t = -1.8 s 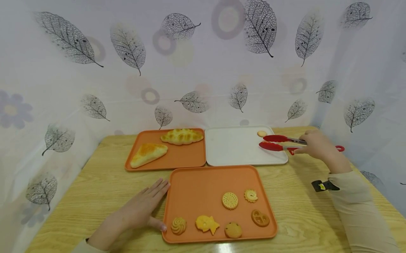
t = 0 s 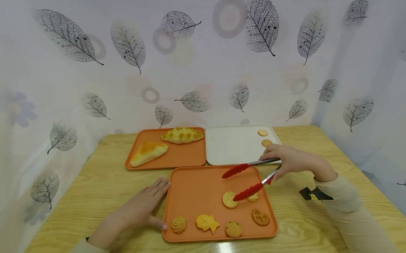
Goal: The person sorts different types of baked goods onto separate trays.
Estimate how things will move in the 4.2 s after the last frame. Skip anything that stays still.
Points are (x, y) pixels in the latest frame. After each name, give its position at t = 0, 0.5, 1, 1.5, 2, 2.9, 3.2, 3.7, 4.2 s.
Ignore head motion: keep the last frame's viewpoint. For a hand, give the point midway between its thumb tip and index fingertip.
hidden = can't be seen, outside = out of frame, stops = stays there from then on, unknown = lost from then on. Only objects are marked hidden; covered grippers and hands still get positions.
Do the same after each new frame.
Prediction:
red-tipped metal tongs: (266, 172) (257, 179) (257, 173) (262, 157) (269, 144) (274, 133) (274, 132) (271, 133) (276, 132)
round dotted cracker: (230, 200) (230, 200) (228, 190) (228, 168) (234, 147) (246, 129) stops
right hand: (266, 173) (260, 177) (262, 173) (265, 158) (272, 146) (278, 135) (277, 135) (275, 135) (279, 135)

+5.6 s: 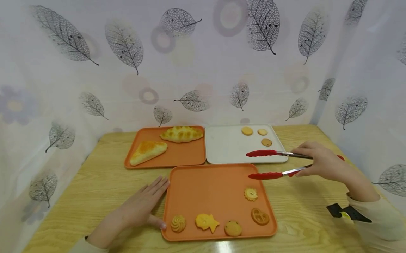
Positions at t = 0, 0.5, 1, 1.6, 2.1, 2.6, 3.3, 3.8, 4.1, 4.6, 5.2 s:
red-tipped metal tongs: (290, 163) (286, 177) (286, 181) (284, 174) (285, 158) (287, 149) (287, 147) (286, 143) (285, 142) (276, 149) (256, 171)
scalloped round cookie: (251, 193) (251, 193) (251, 193) (247, 184) (248, 161) (253, 147) stops
right hand: (294, 165) (291, 178) (291, 182) (289, 176) (289, 161) (291, 151) (289, 149) (288, 146) (288, 146) (278, 152) (259, 172)

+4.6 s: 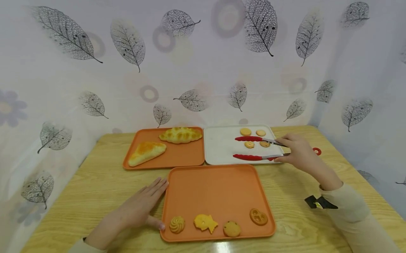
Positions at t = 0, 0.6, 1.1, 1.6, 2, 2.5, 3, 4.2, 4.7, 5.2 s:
red-tipped metal tongs: (273, 149) (251, 171) (240, 189) (238, 203) (238, 200) (244, 183) (257, 158) (255, 134) (250, 130) (249, 128)
fish-shaped cookie: (206, 223) (206, 223) (206, 223) (206, 223) (208, 219) (215, 193) (229, 162) (232, 135) (229, 131) (229, 129)
right hand: (275, 152) (255, 171) (243, 190) (240, 203) (242, 202) (249, 182) (262, 161) (259, 136) (252, 131) (251, 130)

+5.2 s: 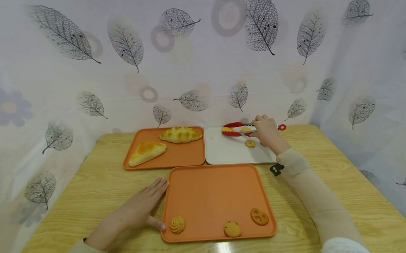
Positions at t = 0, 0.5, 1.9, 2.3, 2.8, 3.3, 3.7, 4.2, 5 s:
red-tipped metal tongs: (249, 129) (250, 129) (221, 179) (215, 193) (210, 200) (210, 201) (214, 194) (224, 177) (246, 149)
swirl butter cookie: (178, 225) (178, 225) (178, 225) (178, 225) (178, 225) (176, 222) (181, 211) (190, 188) (214, 151)
right hand: (251, 130) (253, 131) (225, 179) (219, 193) (215, 200) (214, 201) (219, 193) (228, 176) (249, 151)

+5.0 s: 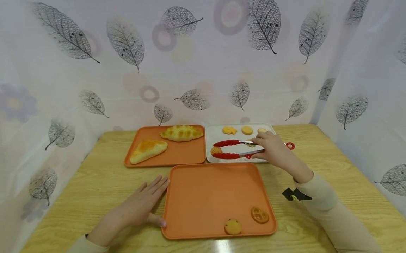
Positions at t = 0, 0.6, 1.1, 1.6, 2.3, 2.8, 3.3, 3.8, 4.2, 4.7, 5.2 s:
red-tipped metal tongs: (248, 148) (258, 141) (262, 142) (261, 141) (263, 142) (269, 158) (276, 178) (271, 192) (266, 196) stops
swirl butter cookie: (216, 150) (230, 141) (234, 142) (237, 144) stops
right hand: (251, 150) (261, 143) (265, 144) (265, 143) (268, 145) (274, 161) (280, 178) (275, 193) (270, 195) (269, 200) (267, 199)

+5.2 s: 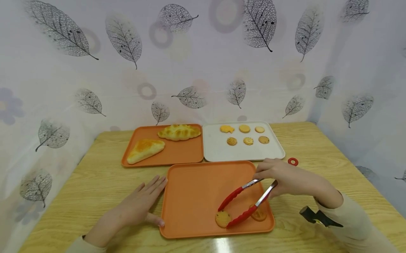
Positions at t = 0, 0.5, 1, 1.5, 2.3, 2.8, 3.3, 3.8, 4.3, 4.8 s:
red-tipped metal tongs: (256, 193) (263, 177) (266, 158) (257, 140) (240, 124) (237, 123) (236, 124) (246, 127) (264, 139) (278, 158)
chocolate chip cookie: (223, 219) (225, 197) (228, 167) (220, 148) (212, 130) stops
right hand: (257, 193) (266, 179) (270, 158) (259, 142) (241, 125) (238, 125) (238, 125) (248, 128) (268, 142) (284, 160)

